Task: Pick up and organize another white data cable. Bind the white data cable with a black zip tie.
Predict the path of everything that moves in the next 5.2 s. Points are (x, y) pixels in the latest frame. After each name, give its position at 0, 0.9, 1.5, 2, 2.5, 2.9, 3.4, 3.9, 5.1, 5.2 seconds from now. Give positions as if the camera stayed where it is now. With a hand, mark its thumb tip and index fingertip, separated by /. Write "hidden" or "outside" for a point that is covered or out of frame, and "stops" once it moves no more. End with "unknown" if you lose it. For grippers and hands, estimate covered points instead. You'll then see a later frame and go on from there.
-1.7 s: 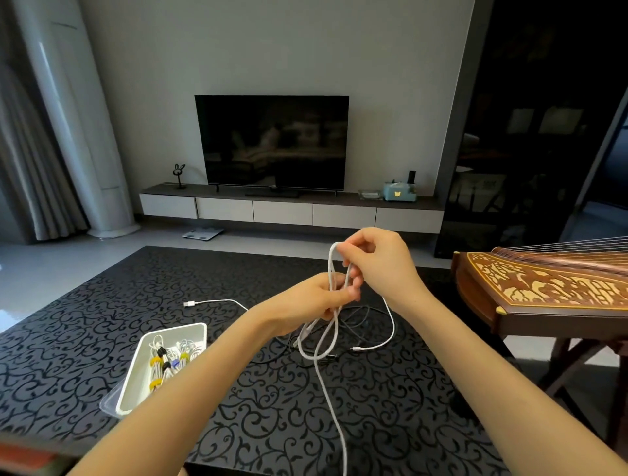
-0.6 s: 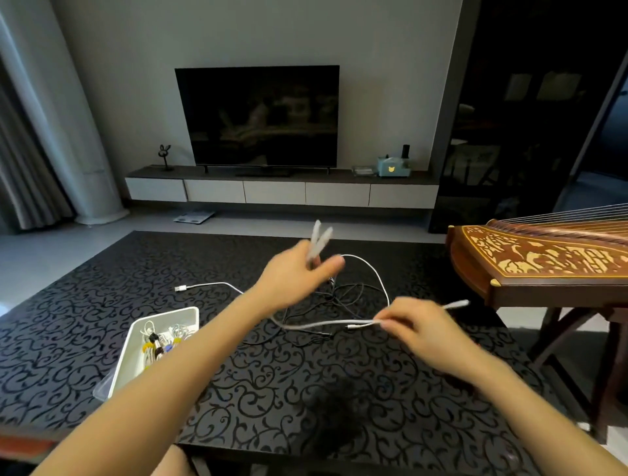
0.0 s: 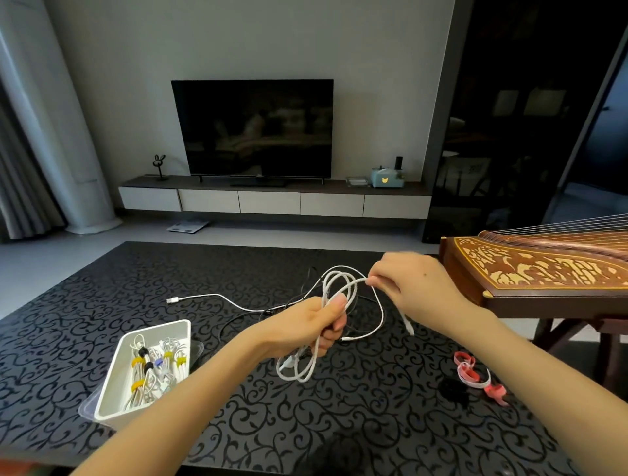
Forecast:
white USB data cable: (319, 326) (348, 328) (382, 399) (363, 375) (379, 399) (379, 394) (372, 390) (363, 393) (378, 370) (373, 372)
black cable tie: (451, 388) (451, 388) (454, 386) (455, 386) (415, 384) (405, 381) (407, 358) (405, 355) (383, 335) (384, 335)
left hand: (349, 292)/(336, 325) (370, 326)/(365, 352) (407, 376)/(407, 407) (368, 363)/(369, 387) (406, 371)/(395, 383) (399, 368)/(390, 377) (387, 346)/(391, 358) (393, 353)/(386, 365) (395, 339)/(403, 381) (395, 341)/(390, 365)
right hand: (364, 272)/(373, 284) (362, 314)/(355, 286) (394, 365)/(398, 378) (465, 388)/(462, 382) (417, 382)/(413, 383) (406, 388)/(399, 386) (411, 380)/(414, 353) (412, 353)/(407, 340) (399, 334)/(385, 339) (400, 340)/(390, 345)

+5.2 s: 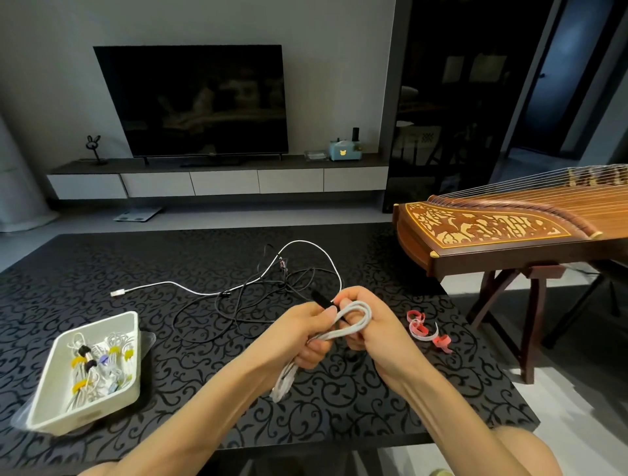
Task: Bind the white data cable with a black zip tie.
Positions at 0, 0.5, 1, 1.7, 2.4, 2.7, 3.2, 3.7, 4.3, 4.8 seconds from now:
white USB data cable: (319, 339) (313, 311) (324, 323) (310, 336) (304, 343) (313, 324) (320, 345) (319, 349) (323, 366) (322, 364)
black cable tie: (324, 301) (336, 309) (351, 300) (350, 317) (352, 313) (347, 317) (347, 321) (347, 334) (346, 331) (351, 326)
left hand: (339, 306)/(334, 330) (318, 285)/(319, 294) (333, 297)/(328, 311) (343, 310)/(332, 324) (348, 328)/(334, 348) (337, 316)/(348, 292) (340, 324)/(333, 334) (339, 331)/(333, 351) (340, 337)/(338, 349) (338, 322)/(344, 335)
right hand: (345, 305)/(334, 311) (355, 322)/(355, 320) (365, 297)/(349, 304) (353, 302)/(347, 289) (356, 275)/(350, 280) (364, 320)/(354, 328) (348, 325)/(375, 339) (359, 349)/(354, 355) (355, 345)/(337, 343) (364, 337)/(342, 333)

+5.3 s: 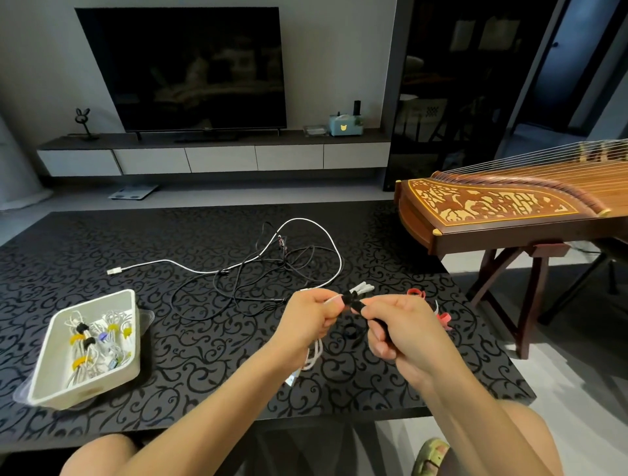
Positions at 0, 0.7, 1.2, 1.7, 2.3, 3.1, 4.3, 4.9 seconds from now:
white USB data cable: (324, 324) (329, 299) (331, 289) (325, 325) (352, 341) (336, 354) (315, 346) (312, 337)
black cable tie: (353, 302) (355, 302) (355, 296) (359, 306) (363, 319) (367, 320) (355, 316) (334, 330)
left hand: (339, 302)/(343, 318) (350, 293)/(344, 298) (341, 273)/(336, 276) (347, 289)/(338, 309) (365, 328)/(358, 352) (366, 312)/(350, 328) (354, 319)/(343, 336) (332, 305)/(347, 353)
right hand: (363, 314)/(351, 318) (364, 310)/(349, 306) (362, 309)/(348, 305) (360, 324)/(363, 333) (351, 300)/(348, 271) (385, 336)/(377, 340) (358, 306)/(374, 324) (356, 332)/(376, 353)

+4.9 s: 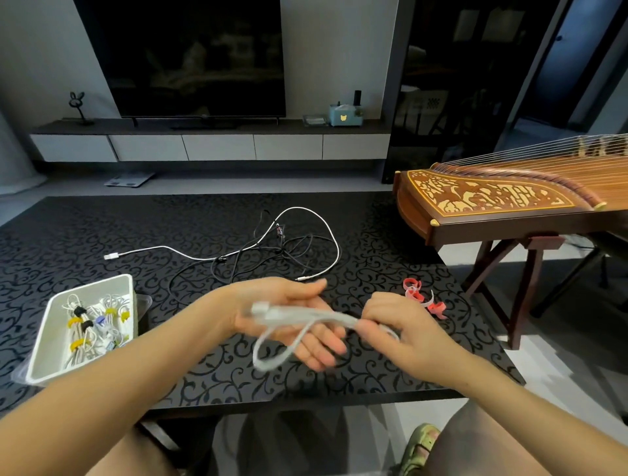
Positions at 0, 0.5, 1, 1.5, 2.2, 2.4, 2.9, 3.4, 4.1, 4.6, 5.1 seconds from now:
white USB data cable: (309, 320) (301, 299) (282, 313) (294, 311) (303, 318) (308, 320) (317, 305) (319, 306) (321, 311) (341, 347) (343, 345)
black cable tie: (331, 314) (318, 323) (281, 345) (297, 344) (293, 349) (294, 348) hidden hidden hidden hidden hidden
black cable tie: hidden hidden (345, 317) (332, 312) (340, 287) (327, 283) hidden hidden (328, 308) (346, 339) (349, 336)
left hand: (330, 289)/(344, 335) (309, 278)/(312, 292) (302, 305)/(294, 309) (324, 295)/(312, 302) (297, 285)/(325, 310) (318, 293)/(329, 310) (318, 275)/(311, 310) (324, 277)/(328, 289) (315, 278)/(314, 291) (350, 307)/(349, 320) (354, 306)/(349, 324)
right hand: (352, 316)/(372, 336) (336, 316)/(327, 349) (338, 318)/(344, 325) (341, 303)/(340, 319) (344, 285)/(339, 291) (334, 287)/(325, 289) (322, 292)/(320, 310) (328, 288)/(322, 308) (334, 330)/(336, 339) (360, 310)/(361, 303) (357, 303)/(357, 309)

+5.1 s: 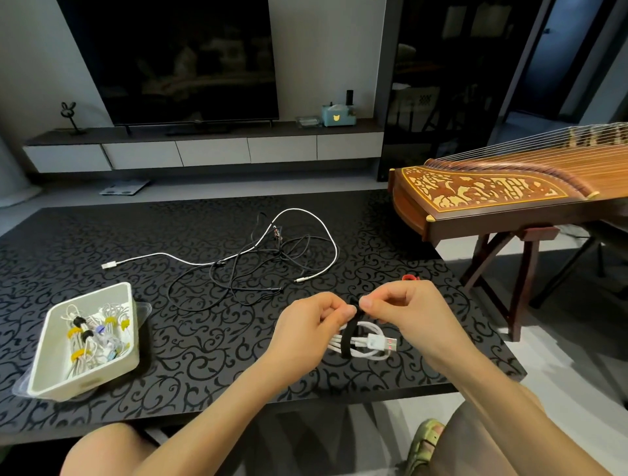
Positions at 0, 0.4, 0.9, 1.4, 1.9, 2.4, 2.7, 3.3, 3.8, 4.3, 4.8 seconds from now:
white USB data cable: (343, 343) (342, 346) (342, 345) (348, 346) (361, 346) (362, 338) (357, 326) (324, 317) (321, 315) (317, 307) (331, 289)
black cable tie: hidden hidden hidden hidden hidden hidden hidden (308, 354) (302, 345) (305, 337) hidden
black cable tie: (349, 334) (349, 338) (349, 336) (354, 338) (371, 312) (366, 309) (367, 300) (346, 295) (339, 295) (332, 283) (339, 289)
left hand: (353, 304)/(349, 322) (355, 308)/(348, 328) (357, 317)/(351, 327) (365, 323)/(361, 333) (368, 321)/(348, 352) (368, 317)/(364, 335) (357, 314)/(350, 326) (339, 280)/(341, 294) (337, 277)/(344, 291) (326, 274)/(336, 278) (334, 287)/(338, 288)
right hand: (356, 301)/(356, 306) (355, 316)/(350, 305) (359, 315)/(356, 302) (361, 319)/(355, 305) (372, 269)/(384, 260) (359, 270)/(362, 263) (356, 274)/(367, 270) (362, 295)/(360, 309) (359, 294)/(352, 312) (346, 289)/(342, 310) (345, 311)/(334, 330)

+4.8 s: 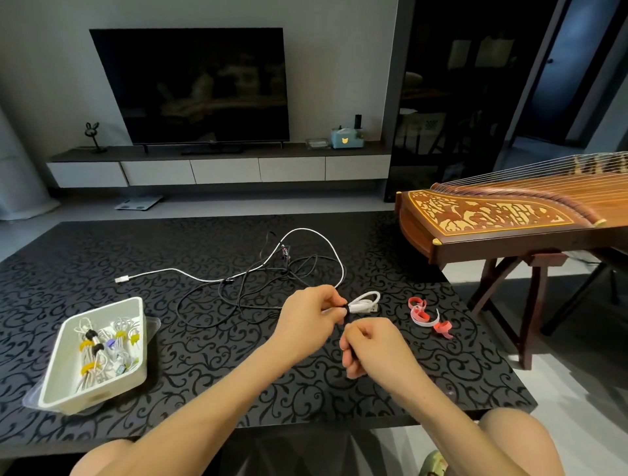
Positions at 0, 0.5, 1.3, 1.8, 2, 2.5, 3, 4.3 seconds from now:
white USB data cable: (339, 310) (324, 328) (324, 315) (325, 305) (332, 296) (335, 303) (343, 312) (288, 300)
black cable tie: hidden hidden (298, 350) (302, 342) (304, 342) (310, 343) (315, 344) hidden
black cable tie: (346, 310) (351, 311) (348, 299) (344, 288) (345, 293) (357, 295) (360, 290) hidden
left hand: (341, 309)/(345, 310) (345, 320)/(352, 330) (340, 295)/(313, 285) (334, 286)/(308, 279) (330, 288)/(313, 286) (355, 301)/(345, 297) (357, 291)/(337, 286) (281, 303)/(288, 301)
right hand: (351, 333)/(341, 352) (342, 299)/(331, 319) (365, 292)/(344, 303) (355, 302)/(344, 315) (354, 302)/(349, 326) (357, 285)/(352, 309) (358, 301)/(345, 275) (288, 289)/(285, 312)

